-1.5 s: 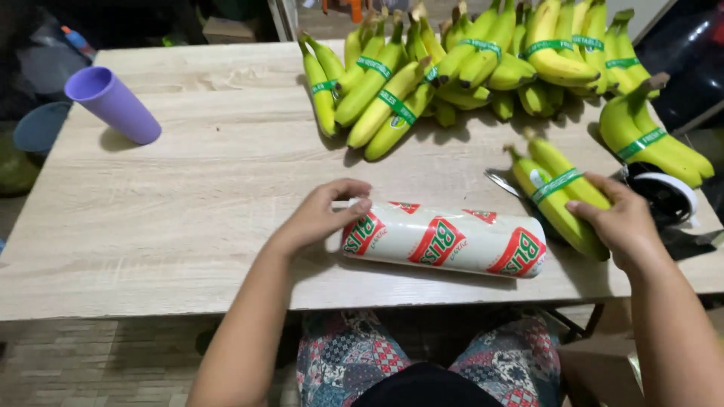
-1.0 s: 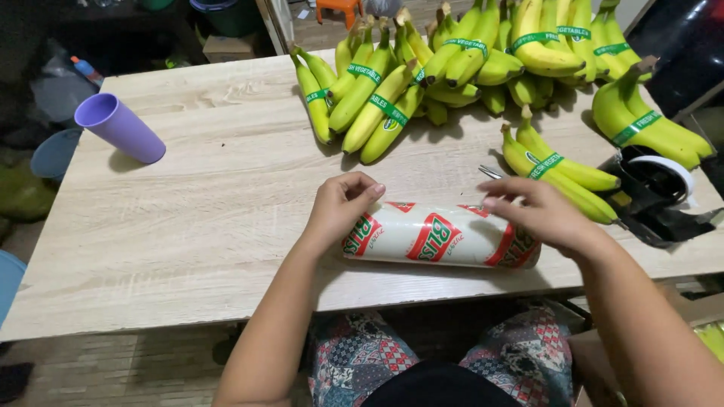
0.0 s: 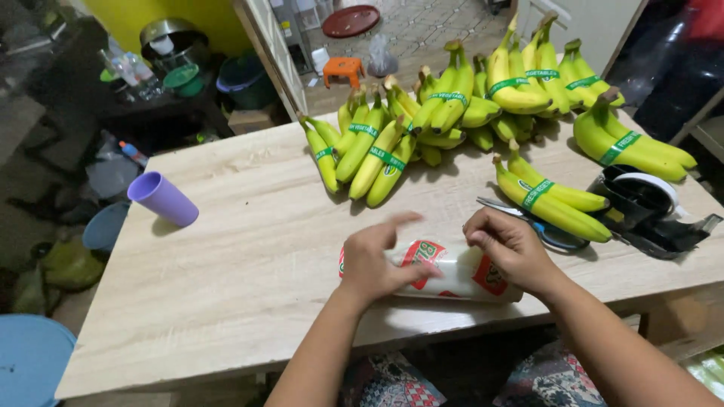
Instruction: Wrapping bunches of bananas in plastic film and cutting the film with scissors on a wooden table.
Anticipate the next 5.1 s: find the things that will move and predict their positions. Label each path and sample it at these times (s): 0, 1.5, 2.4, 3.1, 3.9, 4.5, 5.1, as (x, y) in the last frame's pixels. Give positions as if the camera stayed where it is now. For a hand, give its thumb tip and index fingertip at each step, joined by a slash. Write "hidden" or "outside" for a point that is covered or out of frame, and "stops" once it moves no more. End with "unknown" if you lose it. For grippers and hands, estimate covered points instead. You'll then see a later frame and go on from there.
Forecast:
slender banana bunch with green band: (545, 200) (430, 217) (434, 270) (435, 269) (439, 278) (423, 272) (419, 271)
plastic film roll with red logos: (432, 269) (467, 290) (430, 309) stops
left hand: (431, 264)/(418, 224) (452, 224)/(440, 219) (423, 223)/(422, 228) (433, 223)/(420, 229) (434, 232)/(422, 238) (392, 258)/(393, 256) (346, 233)/(355, 244)
right hand: (469, 231)/(464, 239) (448, 239)/(438, 211) (459, 257)/(455, 242) (526, 221)/(520, 229) (484, 260)/(473, 248) (451, 257)/(446, 242) (447, 261)/(442, 244)

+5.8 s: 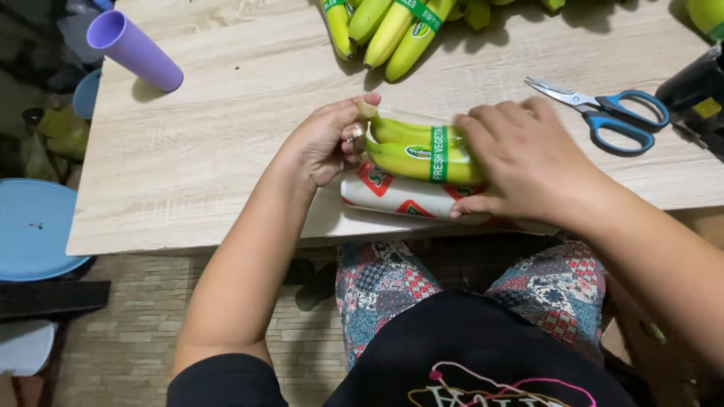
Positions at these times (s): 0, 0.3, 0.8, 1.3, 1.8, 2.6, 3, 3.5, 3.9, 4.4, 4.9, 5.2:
slender banana bunch with green band: (432, 154) (437, 136) (453, 136) (459, 112) (458, 96) (440, 67) (439, 60) (436, 36) outside outside (460, 116) (461, 125)
plastic film roll with red logos: (441, 198) (450, 196) (435, 207) (446, 160) stops
blue-handled scissors: (597, 112) (597, 112) (597, 112) (597, 112) (594, 117) (621, 172) (537, 142) (397, 162) (390, 169) (598, 92) (642, 103) (642, 103)
left hand: (372, 110)/(376, 100) (395, 183)/(353, 122) (417, 174)/(396, 151) (421, 158)/(463, 60) (437, 115)/(448, 106) (423, 90)/(425, 92) (421, 82)/(423, 79) (426, 63)/(426, 53) (429, 10)/outside (420, 1)/(423, 8) (464, 133)/(460, 127) (453, 151)/(465, 124)
right hand: (455, 216)/(456, 117) (451, 190)/(451, 109) (457, 143)/(440, 157) (547, 7)/(479, 112) (611, 145)/(607, 120) (642, 202)/(627, 132) (554, 166)/(530, 122) (418, 185)/(396, 146) (414, 188)/(393, 146) (581, 119)/(599, 84) (542, 84)/(503, 111) (511, 89)/(499, 114)

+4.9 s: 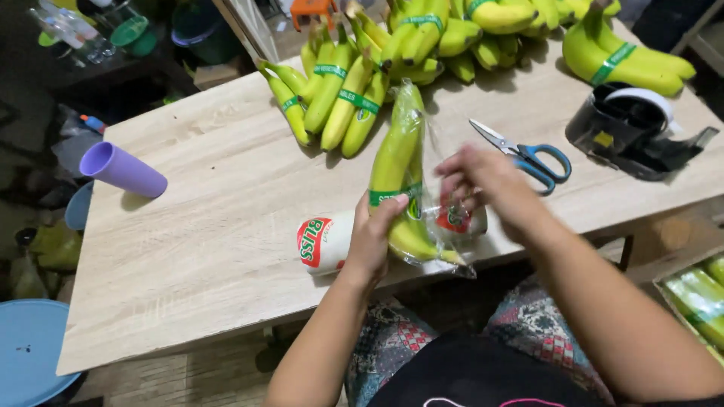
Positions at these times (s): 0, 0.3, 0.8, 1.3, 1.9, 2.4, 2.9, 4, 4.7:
slender banana bunch with green band: (402, 181) (404, 188) (419, 218) (431, 221) (437, 217) (446, 216) (459, 231) (463, 245) (440, 247)
left hand: (406, 195)/(407, 188) (400, 211)/(409, 186) (395, 221)/(426, 190) (458, 239)/(434, 204) (460, 235)/(433, 203) (465, 235)/(437, 208) (455, 254)/(435, 221) (436, 263)/(436, 231) (455, 273)/(432, 245)
right hand: (462, 145)/(440, 168) (436, 155)/(433, 174) (462, 180)/(452, 187) (461, 192)/(463, 186) (477, 179)/(473, 188) (525, 134)/(509, 148) (539, 200)/(517, 163) (505, 198)/(508, 211) (543, 193)/(526, 205)

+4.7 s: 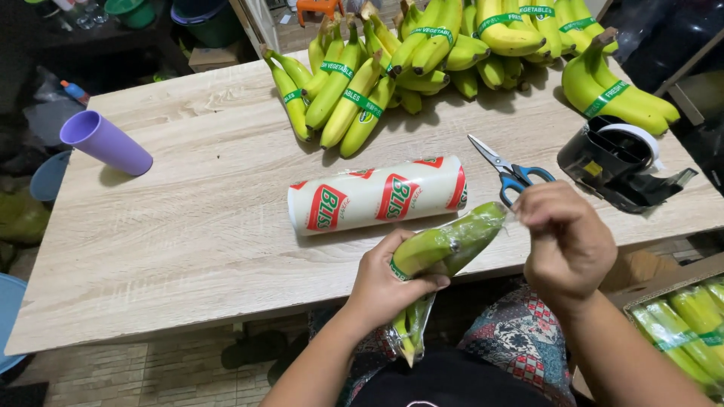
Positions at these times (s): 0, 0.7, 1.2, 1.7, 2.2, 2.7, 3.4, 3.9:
slender banana bunch with green band: (436, 258) (429, 257) (432, 226) (438, 215) (428, 202) (408, 189) (415, 202) (415, 201)
left hand: (448, 285)/(427, 255) (440, 275)/(424, 245) (435, 219)/(438, 220) (431, 204)/(442, 204) (413, 186)/(430, 198) (395, 178)/(408, 190) (403, 185)/(421, 193) (404, 189)/(421, 194)
right hand: (542, 215)/(526, 225) (478, 191)/(473, 202) (475, 218)/(457, 209) (472, 273)/(466, 268) (472, 276)/(474, 268) (458, 275)/(466, 270) (490, 239)/(485, 231) (492, 219)/(491, 213)

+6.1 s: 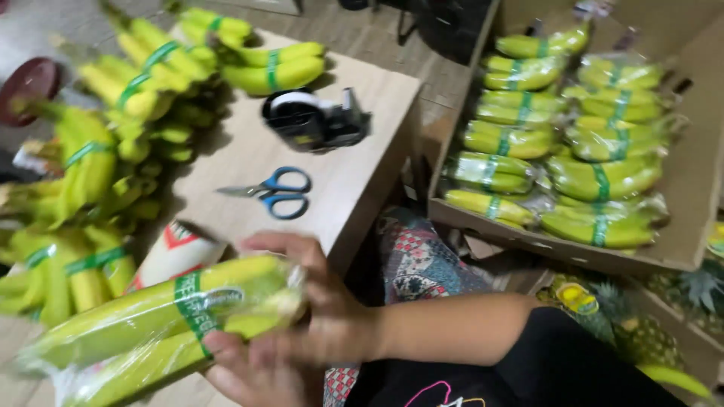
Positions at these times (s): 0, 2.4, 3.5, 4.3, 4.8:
thick curved banana bunch with green band: (271, 68) (236, 102) (266, 204) (262, 215) (262, 215)
plastic film roll with red logos: (175, 258) (175, 258) (202, 331) (176, 350) (164, 364)
left hand: (233, 299)/(244, 339) (59, 406)/outside outside outside outside
right hand: (269, 352)/(267, 254) (287, 131)/(242, 82) (292, 227)/(286, 179) (142, 390)/(118, 369) (156, 305)/(156, 302)

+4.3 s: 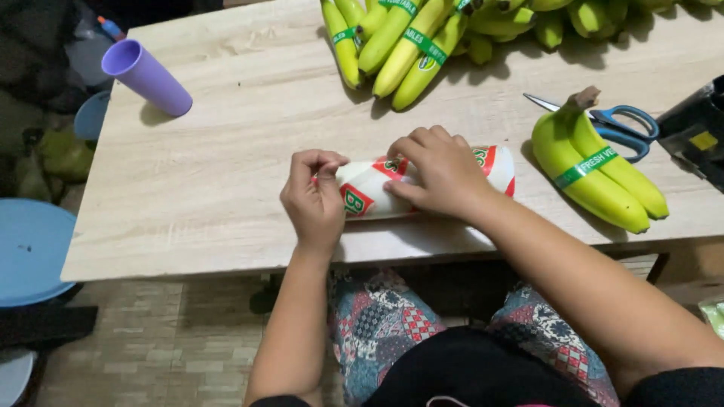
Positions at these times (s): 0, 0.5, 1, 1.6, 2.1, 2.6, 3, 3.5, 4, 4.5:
thick curved banana bunch with green band: (592, 170) (592, 170) (592, 170) (581, 143) (442, 159) (450, 178) (448, 151) (458, 164) (467, 163) (449, 161)
plastic film roll with red logos: (419, 184) (410, 184) (434, 192) (438, 201) (504, 227) (503, 216) stops
left hand: (329, 154)/(330, 166) (311, 147)/(293, 145) (422, 157)/(419, 153) (419, 141)/(430, 134) (438, 122)/(438, 118) (447, 98)/(430, 102) (457, 89)/(432, 97) (442, 101)/(419, 102) (431, 88)/(414, 111) (419, 114)/(401, 103)
right hand: (392, 187)/(393, 156) (447, 141)/(450, 139) (497, 156)/(509, 130) (568, 192)/(589, 132) (457, 177)/(437, 139) (490, 152)/(466, 151) (442, 177)/(475, 151) (534, 133)/(525, 147) (535, 122)/(533, 125) (529, 127)/(527, 137)

